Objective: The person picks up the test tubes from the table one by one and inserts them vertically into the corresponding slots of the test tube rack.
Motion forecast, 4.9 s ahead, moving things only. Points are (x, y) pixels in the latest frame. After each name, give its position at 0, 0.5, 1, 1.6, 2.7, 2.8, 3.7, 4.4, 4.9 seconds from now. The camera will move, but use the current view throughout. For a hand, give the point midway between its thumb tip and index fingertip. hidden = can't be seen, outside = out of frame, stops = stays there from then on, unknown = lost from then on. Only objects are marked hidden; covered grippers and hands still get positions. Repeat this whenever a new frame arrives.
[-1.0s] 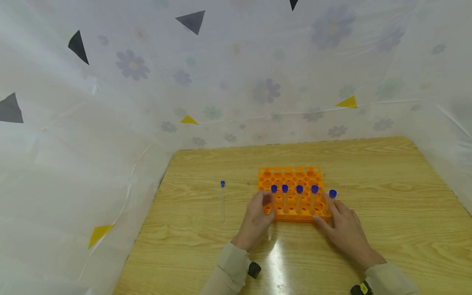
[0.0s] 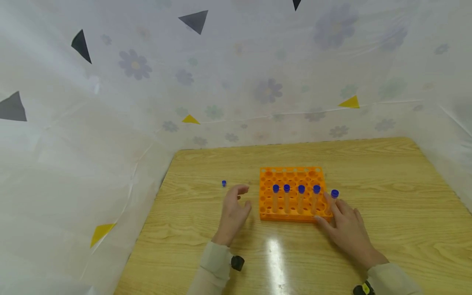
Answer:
clear test tube with blue cap: (224, 199) (224, 199) (224, 199) (224, 201) (225, 201) (225, 201) (233, 191) (238, 185) (246, 184)
left hand: (252, 195) (241, 199) (233, 202) (228, 203) (225, 199) (225, 199) (235, 195) (242, 190) (248, 189)

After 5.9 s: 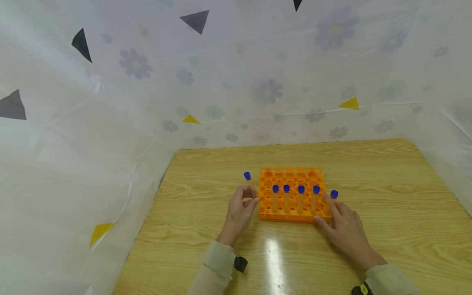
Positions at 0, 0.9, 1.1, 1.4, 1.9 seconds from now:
clear test tube with blue cap: (254, 193) (260, 199) (261, 202) stops
left hand: (260, 195) (265, 203) stops

